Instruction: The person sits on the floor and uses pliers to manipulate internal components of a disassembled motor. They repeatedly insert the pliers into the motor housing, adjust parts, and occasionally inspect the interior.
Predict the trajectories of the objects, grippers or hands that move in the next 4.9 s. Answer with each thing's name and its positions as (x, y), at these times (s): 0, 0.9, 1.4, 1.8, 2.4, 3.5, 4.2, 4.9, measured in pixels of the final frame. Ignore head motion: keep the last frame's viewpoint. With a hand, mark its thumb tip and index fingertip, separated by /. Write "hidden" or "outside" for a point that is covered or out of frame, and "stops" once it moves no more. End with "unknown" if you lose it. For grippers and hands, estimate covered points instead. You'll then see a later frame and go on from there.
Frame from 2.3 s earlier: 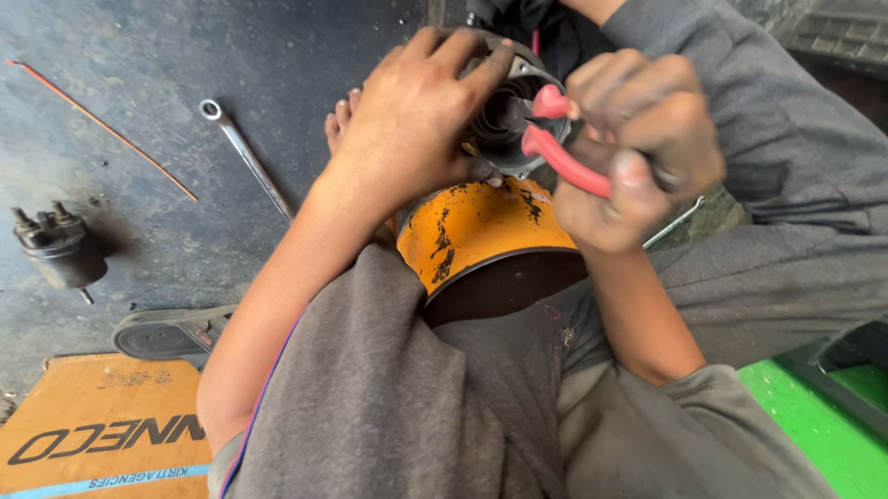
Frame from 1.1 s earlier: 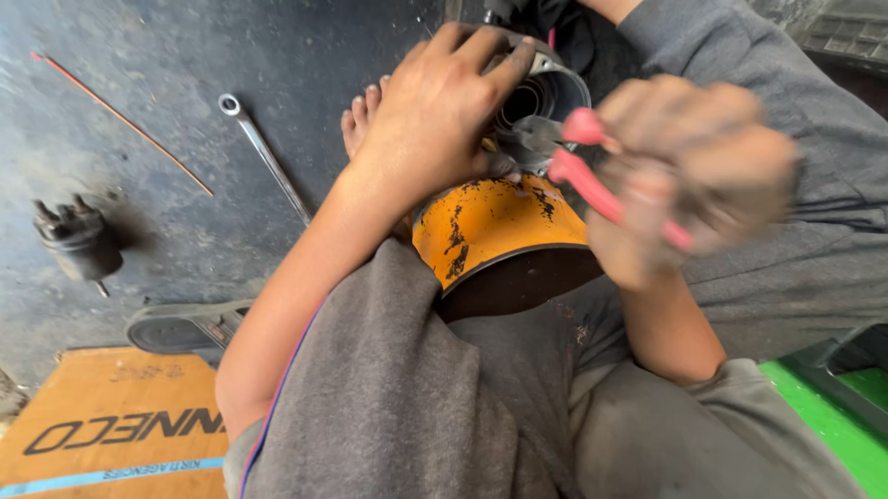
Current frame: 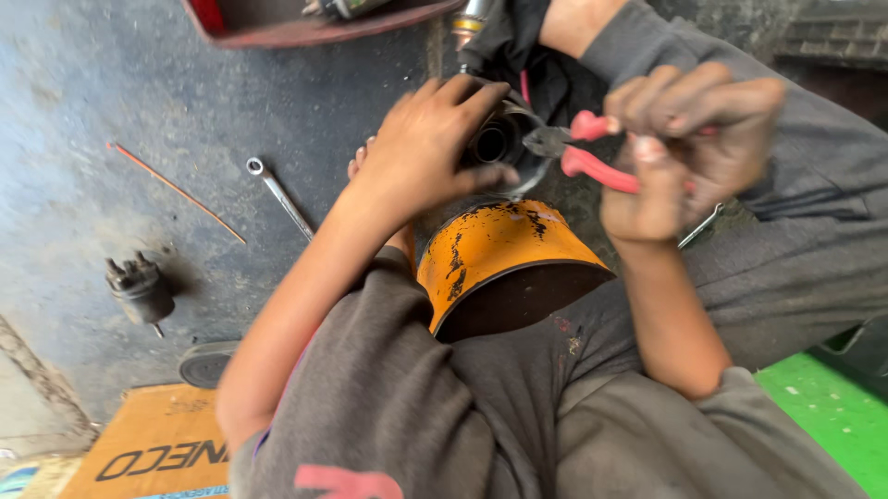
red-handled pliers: (599, 147) (712, 252) (727, 257) (737, 268) (745, 275) (727, 264) (723, 249) (723, 264)
metal motor housing: (493, 143) (478, 157) (469, 156) (455, 155) (448, 156) (458, 160) (476, 162) (495, 174)
left hand: (492, 179)/(495, 93) (432, 137)/(496, 52) (468, 208)/(447, 180) (445, 236)/(432, 179) (430, 227)/(416, 183) (420, 138)/(452, 80) (419, 117)/(501, 57) (444, 166)/(493, 64)
right hand: (641, 140)/(677, 132) (724, 227)/(741, 229) (749, 227)/(761, 234) (750, 231)/(757, 237) (739, 231)/(742, 239) (714, 227)/(716, 238) (711, 215)/(715, 226) (723, 227)/(724, 235)

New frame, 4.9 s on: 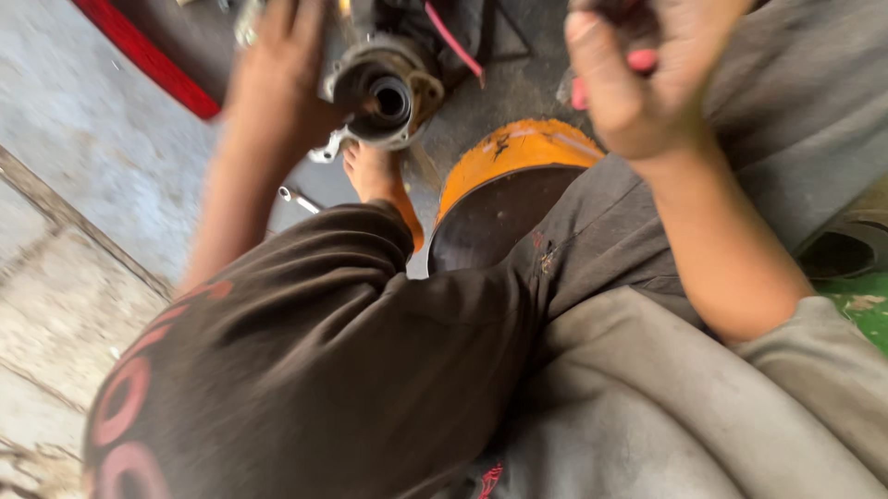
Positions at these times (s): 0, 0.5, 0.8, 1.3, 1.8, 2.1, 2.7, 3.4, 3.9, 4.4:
red-handled pliers: (617, 62) (561, 54) (564, 44) (548, 43) (545, 45) (547, 46) (526, 36) (543, 17) outside (298, 20)
metal motor housing: (383, 94) (383, 94) (390, 97) (384, 104) (378, 92) (374, 90) (373, 87) (253, 164) stops
left hand: (364, 108)/outside (346, 129)/(351, 88) (440, 208)/(412, 146) (449, 206)/(404, 145) (450, 200)/(395, 120) (446, 201)/(396, 118) (439, 193)/(395, 137) (357, 88)/(317, 8) (428, 52)/outside (365, 28)/(282, 37)
right hand: (584, 14)/(599, 22) (566, 11)/(581, 24) outside outside outside outside/(558, 2) outside outside outside (394, 24)/outside

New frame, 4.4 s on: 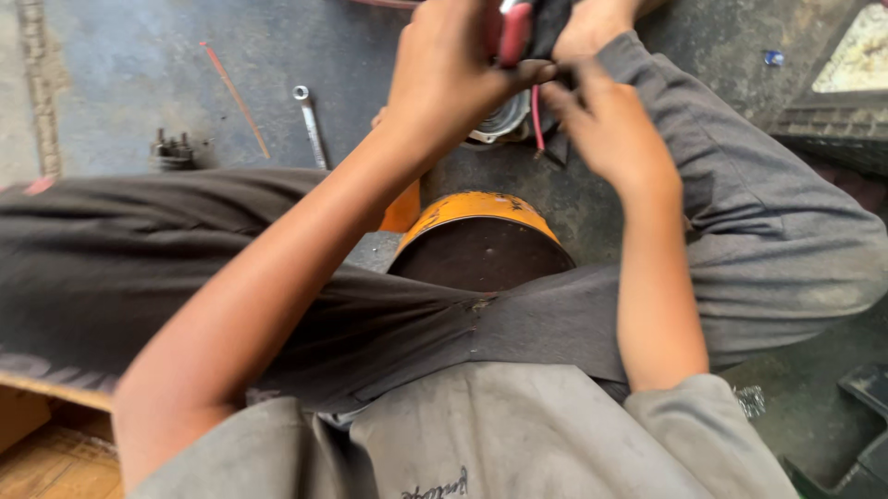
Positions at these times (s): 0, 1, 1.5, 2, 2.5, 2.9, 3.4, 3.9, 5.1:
red-handled pliers: (511, 25) (507, 106) (486, 98) (480, 99) (473, 109) (467, 121) (486, 120) (483, 117) (458, 107)
metal motor housing: (499, 116) (498, 78) (521, 83) (521, 84) (518, 87) (516, 95) stops
left hand: (540, 72)/(491, 22) (533, 144)/(513, 77) (498, 118)/(502, 60) (495, 128)/(495, 63) (483, 141)/(486, 77) (473, 150)/(481, 89) (511, 158)/(501, 87) (498, 151)/(497, 85) (467, 134)/(473, 76)
right hand: (546, 87)/(556, 63) (525, 102)/(524, 106) (516, 106)/(519, 112) (516, 104)/(520, 106) (514, 103)/(517, 112) (509, 107)/(514, 107) stops

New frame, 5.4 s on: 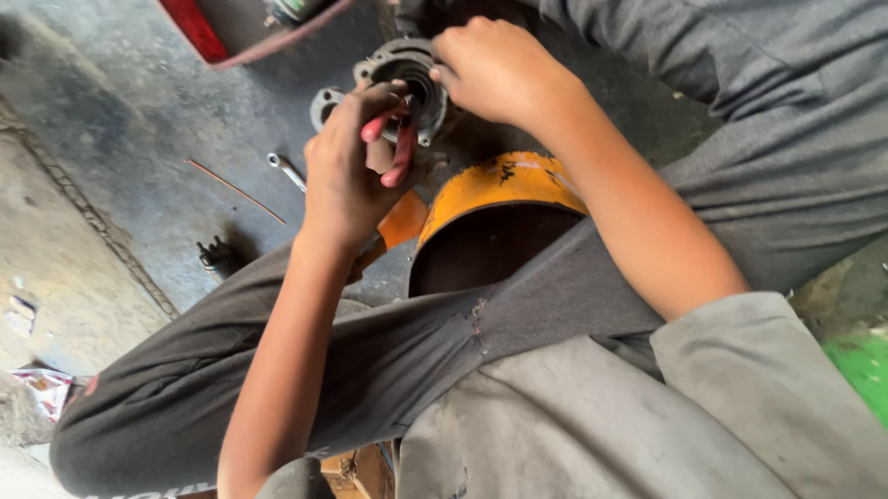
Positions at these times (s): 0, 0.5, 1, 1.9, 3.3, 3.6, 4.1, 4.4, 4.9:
red-handled pliers: (395, 133) (399, 125) (373, 123) (398, 135) (399, 118) (389, 118) (378, 125) (387, 123) (393, 114)
left hand: (418, 152)/(391, 99) (405, 136)/(399, 90) (384, 128)/(369, 86) (402, 141)/(395, 97) (433, 149)/(397, 86) (415, 137)/(379, 84) (406, 144)/(372, 92) (414, 147)/(380, 94) (432, 145)/(383, 89)

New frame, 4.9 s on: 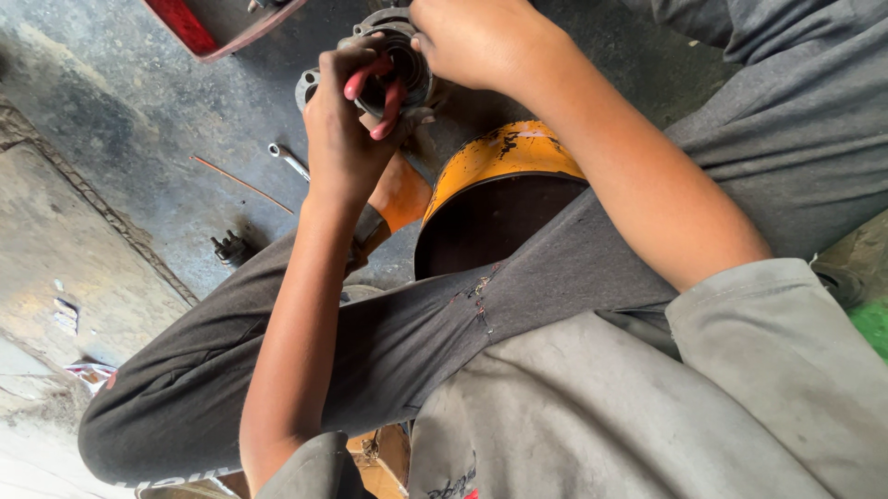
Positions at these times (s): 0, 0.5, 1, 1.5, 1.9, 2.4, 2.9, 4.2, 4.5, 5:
red-handled pliers: (382, 83) (363, 87) (378, 85) (367, 84) (371, 83) (361, 84) (381, 95) (388, 89) (389, 92) (363, 88)
left hand: (427, 114)/(367, 56) (410, 111)/(345, 55) (416, 106)/(362, 55) (396, 109)/(343, 68) (404, 115)/(350, 72) (410, 103)/(343, 51) (415, 116)/(370, 60) (432, 118)/(378, 59) (431, 119)/(381, 61) (421, 103)/(356, 54)

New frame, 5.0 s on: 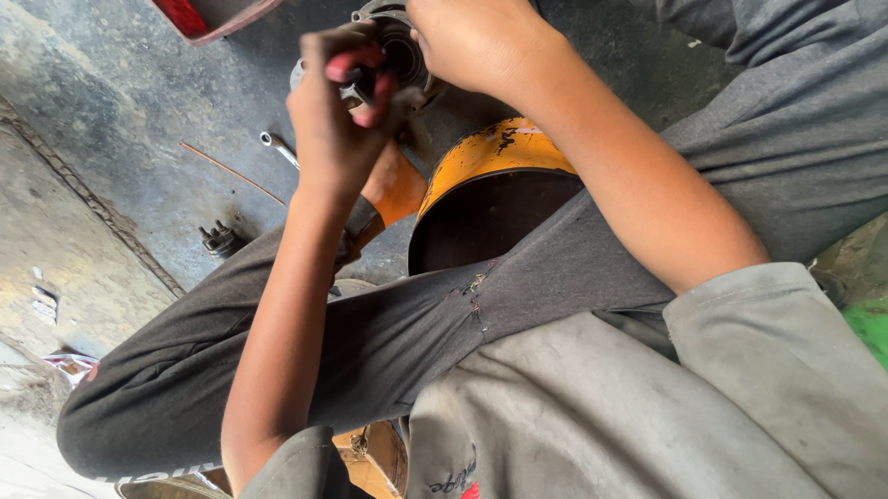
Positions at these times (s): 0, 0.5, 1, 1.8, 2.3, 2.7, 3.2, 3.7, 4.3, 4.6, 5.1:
red-handled pliers: (364, 78) (344, 62) (355, 62) (354, 63) (363, 64) (365, 73) (377, 86) (375, 89) (373, 95) (378, 96) (382, 85)
left hand: (422, 95)/(357, 42) (396, 61)/(331, 23) (414, 70)/(340, 20) (423, 84)/(335, 27) (411, 90)/(344, 40) (405, 92)/(347, 46) (410, 116)/(366, 59) (420, 125)/(361, 56) (398, 119)/(363, 55) (406, 126)/(368, 61) (424, 111)/(378, 48)
right hand: (415, 34)/(435, 28) (416, 31)/(429, 21) (415, 31)/(421, 15) (418, 32)/(418, 16) (417, 34)/(416, 19) (414, 34)/(421, 18) (415, 33)/(422, 20) (416, 34)/(424, 25) (415, 35)/(421, 19) (412, 37)/(425, 24) (410, 35)/(414, 23)

